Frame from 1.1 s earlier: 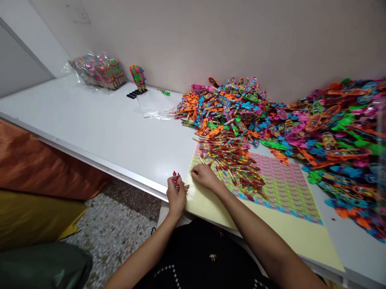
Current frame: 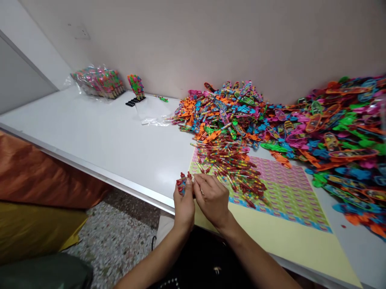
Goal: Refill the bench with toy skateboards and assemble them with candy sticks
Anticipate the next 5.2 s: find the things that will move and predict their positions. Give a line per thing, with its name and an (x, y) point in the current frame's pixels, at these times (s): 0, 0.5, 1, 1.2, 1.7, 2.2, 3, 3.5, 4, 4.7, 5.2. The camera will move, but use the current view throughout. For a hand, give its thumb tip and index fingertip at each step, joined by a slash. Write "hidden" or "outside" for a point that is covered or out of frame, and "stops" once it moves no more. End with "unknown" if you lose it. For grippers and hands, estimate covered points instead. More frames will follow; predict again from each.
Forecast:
bunch of red-tipped candy sticks: (183, 184) (185, 183) (185, 184) (185, 184) (186, 182) (189, 185) (195, 171) (179, 174) (181, 185) stops
left hand: (190, 178)/(192, 177) (191, 178)/(193, 176) (192, 177)/(194, 178) (192, 178)/(194, 179) (194, 177)/(198, 184) (202, 184)/(201, 183) (195, 173)/(198, 171) (188, 169)/(188, 172) (190, 181)/(187, 183) (190, 181)/(188, 183) (189, 177)/(189, 183)
right hand: (196, 181)/(192, 176) (196, 181)/(192, 177) (196, 182)/(193, 176) (196, 183)/(193, 177) (201, 175)/(198, 170) (200, 177)/(197, 177) (215, 175)/(215, 180) (201, 188)/(202, 188) stops

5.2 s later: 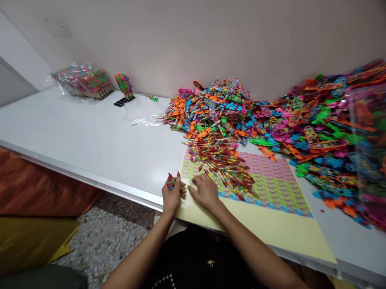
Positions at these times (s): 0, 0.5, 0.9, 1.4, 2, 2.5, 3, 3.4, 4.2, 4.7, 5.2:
bunch of red-tipped candy sticks: (171, 183) (172, 181) (180, 181) (181, 181) (180, 181) (186, 182) (188, 183) (176, 178) (169, 186) stops
small sticker: hidden (204, 170) (194, 175) (193, 176) hidden hidden hidden hidden hidden hidden hidden
left hand: (181, 176)/(182, 181) (182, 174)/(182, 180) (191, 173)/(191, 172) (192, 174)/(191, 171) (193, 174)/(195, 178) (199, 180)/(199, 179) (201, 184)/(196, 187) (186, 173)/(182, 181) (178, 178)/(176, 184) stops
right hand: (192, 184)/(194, 184) (204, 170)/(202, 172) (198, 177)/(195, 175) (196, 178)/(193, 177) (197, 172)/(196, 163) (199, 174)/(196, 173) (198, 177)/(200, 179) (203, 182)/(202, 184) (183, 175)/(186, 174) stops

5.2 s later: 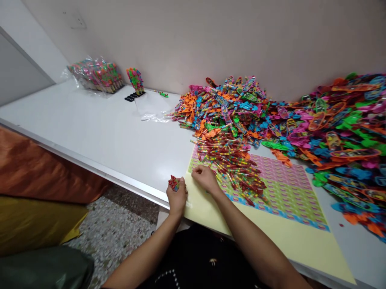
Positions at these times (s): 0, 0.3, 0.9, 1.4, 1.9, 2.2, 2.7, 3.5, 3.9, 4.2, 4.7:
bunch of red-tipped candy sticks: (174, 183) (173, 166) (189, 146) (199, 168) (199, 170) (198, 169) (200, 170) (202, 171) (203, 173) (202, 173) (205, 166)
small sticker: hidden (209, 164) (219, 164) (216, 164) (214, 166) (214, 165) hidden hidden hidden hidden hidden
left hand: (184, 176)/(183, 183) (182, 163)/(182, 163) (192, 148)/(191, 148) (213, 165)/(209, 160) (212, 167)/(209, 161) (214, 166)/(211, 161) (221, 171)/(216, 171) (220, 173)/(215, 171) (222, 176)/(220, 175) (220, 176)/(218, 175) (222, 170)/(217, 168)
right hand: (192, 174)/(193, 174) (213, 164)/(214, 165) (223, 162)/(223, 166) (220, 166)/(217, 165) (217, 168)/(214, 169) (217, 169)/(212, 166) (222, 160)/(222, 165) (222, 166)/(216, 163) (218, 167)/(214, 166) (214, 168)/(215, 170) (268, 163)/(264, 166)

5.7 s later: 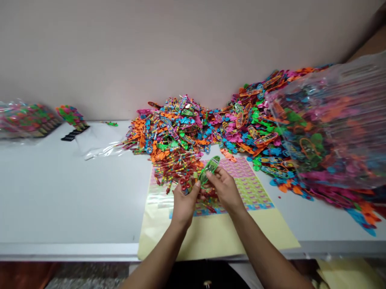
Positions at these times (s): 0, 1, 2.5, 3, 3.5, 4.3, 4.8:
bunch of red-tipped candy sticks: (186, 187) (174, 195) (146, 97) (129, 119) (114, 138) (139, 165) (162, 191)
green printed toy skateboard: (209, 170) (210, 167) (147, 90) (114, 124) stops
orange toy skateboard: (228, 155) (228, 155) (228, 155) (224, 154) (206, 156) (189, 176) (199, 168)
left hand: (202, 180)/(198, 182) (192, 191)/(191, 201) (156, 100)/(156, 105) unknown
right hand: (205, 172)/(206, 172) (200, 173)/(204, 181) (222, 161)/(219, 165) (226, 158)/(228, 155) (204, 160)/(210, 165) (183, 177)/(185, 180) (196, 167)/(196, 171)

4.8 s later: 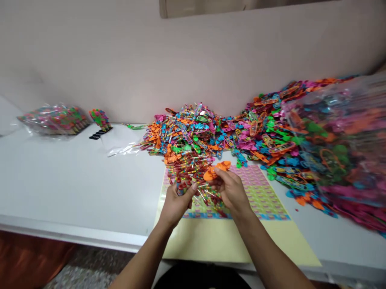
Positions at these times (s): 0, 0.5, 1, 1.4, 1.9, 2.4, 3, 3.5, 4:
bunch of red-tipped candy sticks: (182, 189) (180, 178) (176, 184) (185, 193) (187, 194) (192, 199) (151, 101) (165, 127) hidden
orange toy skateboard: (217, 170) (208, 188) (206, 182) (219, 175) (218, 174) (214, 174) (160, 83) hidden hidden
left hand: (199, 184)/(197, 195) (196, 178)/(191, 187) (191, 179)/(189, 185) (200, 191)/(195, 199) (199, 194)/(192, 203) (187, 203)/(199, 186) (158, 105)/(158, 110) (168, 133)/(166, 132) unknown
right hand: (214, 169)/(213, 173) (207, 193)/(209, 195) (217, 178)/(209, 177) (212, 174)/(210, 178) (209, 173)/(208, 179) (203, 174)/(204, 181) (216, 163)/(212, 165) (229, 169)/(228, 174) (243, 163)/(242, 164)

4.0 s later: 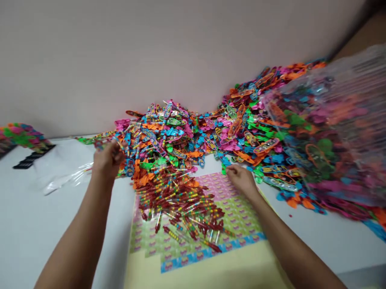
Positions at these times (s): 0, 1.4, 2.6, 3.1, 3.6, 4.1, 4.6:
bunch of red-tipped candy sticks: hidden (181, 255) (118, 88) (170, 218) (177, 251) (169, 244) (172, 248)
blue toy skateboard: (226, 161) (218, 200) (137, 93) (126, 110) stops
bright green toy skateboard: (224, 169) (224, 169) (224, 169) (225, 182) (218, 213) (204, 259) (212, 225)
right hand: (226, 170)/(225, 170) (214, 219)/(216, 208) (229, 181)/(231, 186) (229, 179)/(229, 180) (212, 216)/(214, 211) (214, 256)/(218, 265) (198, 221)/(197, 223)

